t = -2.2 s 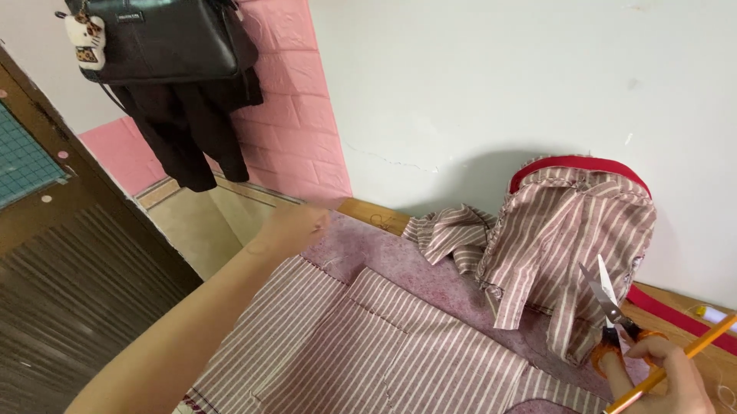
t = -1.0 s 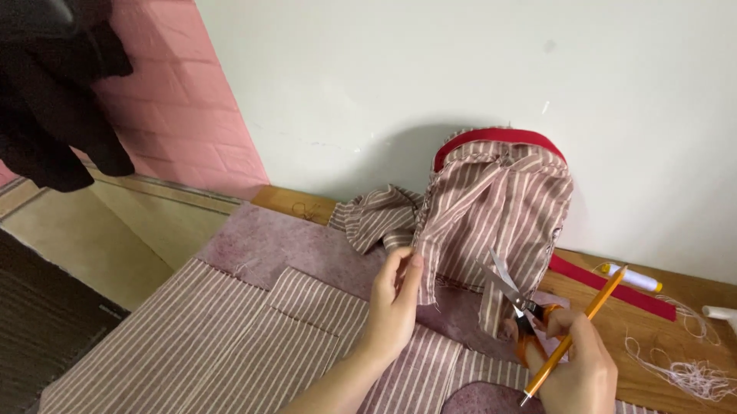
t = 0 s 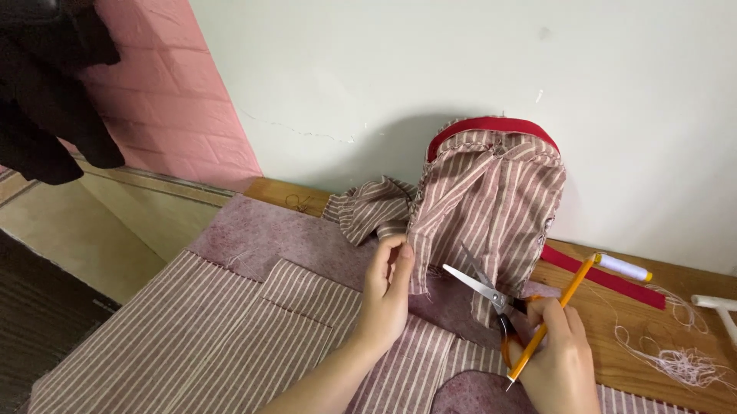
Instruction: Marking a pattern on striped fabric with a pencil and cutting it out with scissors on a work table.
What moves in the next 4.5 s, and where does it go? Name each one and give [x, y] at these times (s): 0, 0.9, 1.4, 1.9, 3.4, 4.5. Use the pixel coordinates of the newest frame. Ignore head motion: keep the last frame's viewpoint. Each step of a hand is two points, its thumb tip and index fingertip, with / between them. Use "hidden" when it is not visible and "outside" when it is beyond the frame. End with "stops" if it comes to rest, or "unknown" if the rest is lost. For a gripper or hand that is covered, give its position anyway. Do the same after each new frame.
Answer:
orange-handled scissors: [497, 299] [561, 311] [533, 319] [482, 283] [477, 323] [512, 291]
orange pencil: [552, 321] [567, 338] [561, 363] [539, 331] [520, 343] [570, 327]
left hand: [409, 252]/[415, 240] [422, 279]/[412, 224] [424, 267]/[397, 212] [422, 277]/[393, 210] [424, 276]/[410, 219] [321, 293]/[322, 265]
right hand: [515, 349]/[532, 330] [516, 331]/[540, 340] [508, 338]/[520, 361] [484, 338]/[518, 343] [478, 363]/[513, 373] [509, 331]/[533, 353]

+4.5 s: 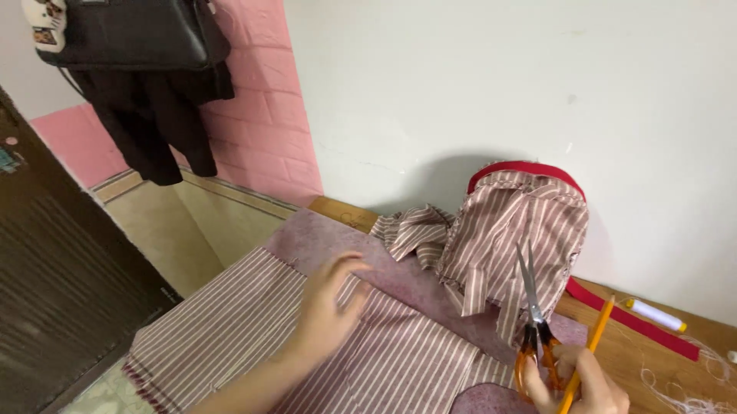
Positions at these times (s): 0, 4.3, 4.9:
orange-handled scissors: [536, 315] [452, 363] [449, 352]
orange pencil: [588, 354] [531, 352] [514, 367]
left hand: [366, 292]/[370, 269] [291, 200]/[288, 177] [334, 280]/[339, 274]
right hand: [530, 351]/[551, 374] [490, 401]/[490, 384] [475, 387]/[481, 370]

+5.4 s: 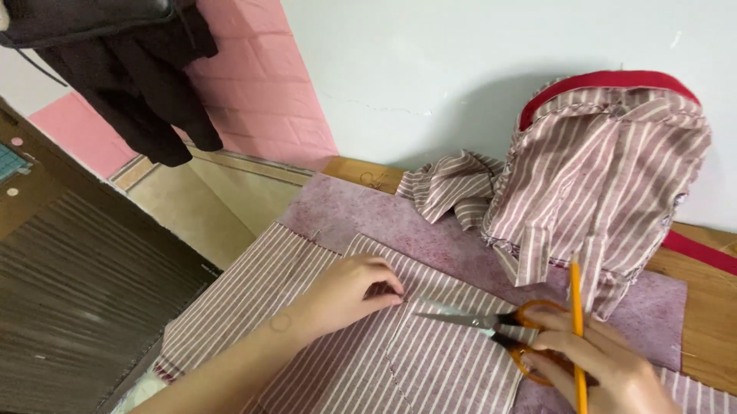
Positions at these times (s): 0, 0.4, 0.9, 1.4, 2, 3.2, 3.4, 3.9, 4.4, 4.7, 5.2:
orange-handled scissors: [489, 324] [458, 346] [463, 347] stops
orange pencil: [578, 339] [534, 355] [536, 352] [538, 336] [545, 338] stops
left hand: [399, 307]/[402, 299] [398, 300]/[402, 296] [376, 224]/[376, 226] [331, 189]/[344, 180] [365, 295]/[372, 283] [322, 279]/[319, 282] [316, 279]/[314, 282] [323, 290]/[322, 290] [321, 291]/[325, 286] [302, 291]/[323, 281] [300, 289]/[319, 286]
right hand: [527, 366]/[530, 348] [497, 384]/[491, 357] [501, 382]/[499, 359] [499, 375]/[507, 361] [505, 369]/[509, 362] [504, 371]/[509, 364] [505, 367]/[509, 363] [506, 370]/[510, 361] [508, 377]/[510, 363] stops

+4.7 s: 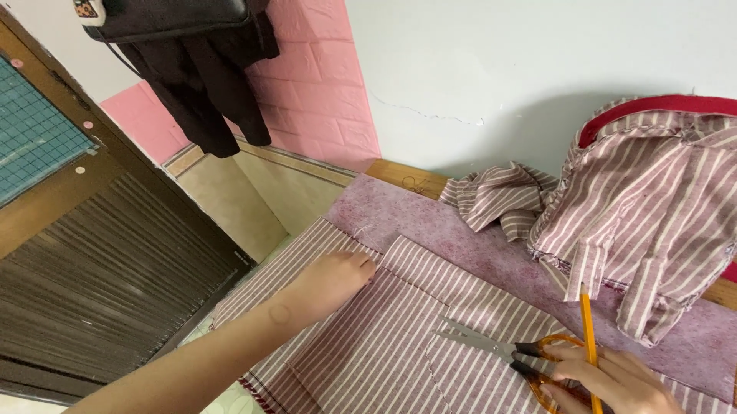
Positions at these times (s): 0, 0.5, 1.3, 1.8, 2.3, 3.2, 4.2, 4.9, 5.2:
orange pencil: [591, 353] [589, 355] [593, 355] [596, 355] [595, 355] [592, 360] [599, 374] [454, 392] [443, 404]
left hand: [344, 282]/[364, 275] [342, 280]/[361, 279] [313, 277]/[337, 269] [277, 278]/[291, 268] [236, 275]/[236, 271] [396, 140]/[393, 151] [444, 402]/[423, 331] [412, 374]/[398, 324] [397, 371]/[373, 316]
right hand: [548, 382]/[553, 373] [546, 386]/[551, 375] [553, 387]/[551, 373] [554, 387]/[547, 376] [550, 381]/[548, 373] [554, 392]/[554, 376] [557, 404]/[554, 382] outside/[429, 370] outside

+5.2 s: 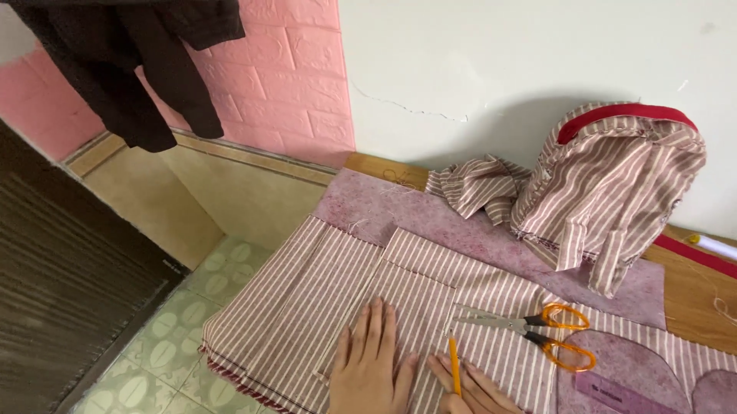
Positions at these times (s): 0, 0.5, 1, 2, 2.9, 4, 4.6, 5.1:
orange-handled scissors: [522, 327] [522, 327] [526, 323] [572, 316] stops
orange pencil: [456, 374] [457, 389] [577, 345] [513, 302] [503, 328] [474, 332] stops
left hand: [416, 353]/[391, 306] [407, 359]/[377, 308] [408, 360]/[376, 309] [405, 359]/[376, 308] [432, 341]/[440, 301] [393, 263]/[400, 251] [393, 273]/[392, 269] [393, 274]/[389, 267]
right hand: [437, 410]/[448, 412] outside [588, 365]/[564, 341] [486, 281]/[470, 287] [476, 296]/[461, 283] [450, 307]/[454, 310] [454, 304]/[461, 311] [444, 310]/[455, 308]

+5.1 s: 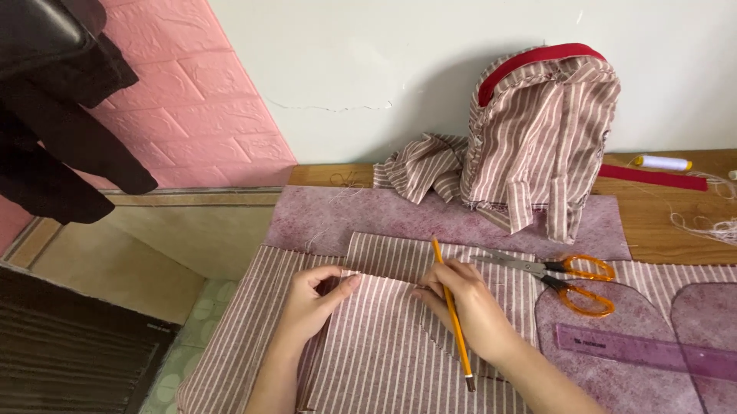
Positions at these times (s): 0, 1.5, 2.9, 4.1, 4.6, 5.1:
orange pencil: [453, 313] [460, 302] [455, 309] [435, 326] [390, 345] [381, 352]
cut striped fabric piece: [378, 347] [387, 331] [381, 335] [369, 340] [351, 349] [352, 352]
left hand: [358, 281]/[355, 273] [369, 299]/[365, 296] [350, 276]/[341, 251] [354, 284]/[349, 265] [349, 279]/[344, 268] [343, 280]/[343, 270]
right hand: [419, 300]/[429, 295] [430, 286]/[434, 286] [427, 297]/[437, 296] [420, 320]/[398, 303] [378, 340]/[362, 326] [365, 350]/[354, 339]

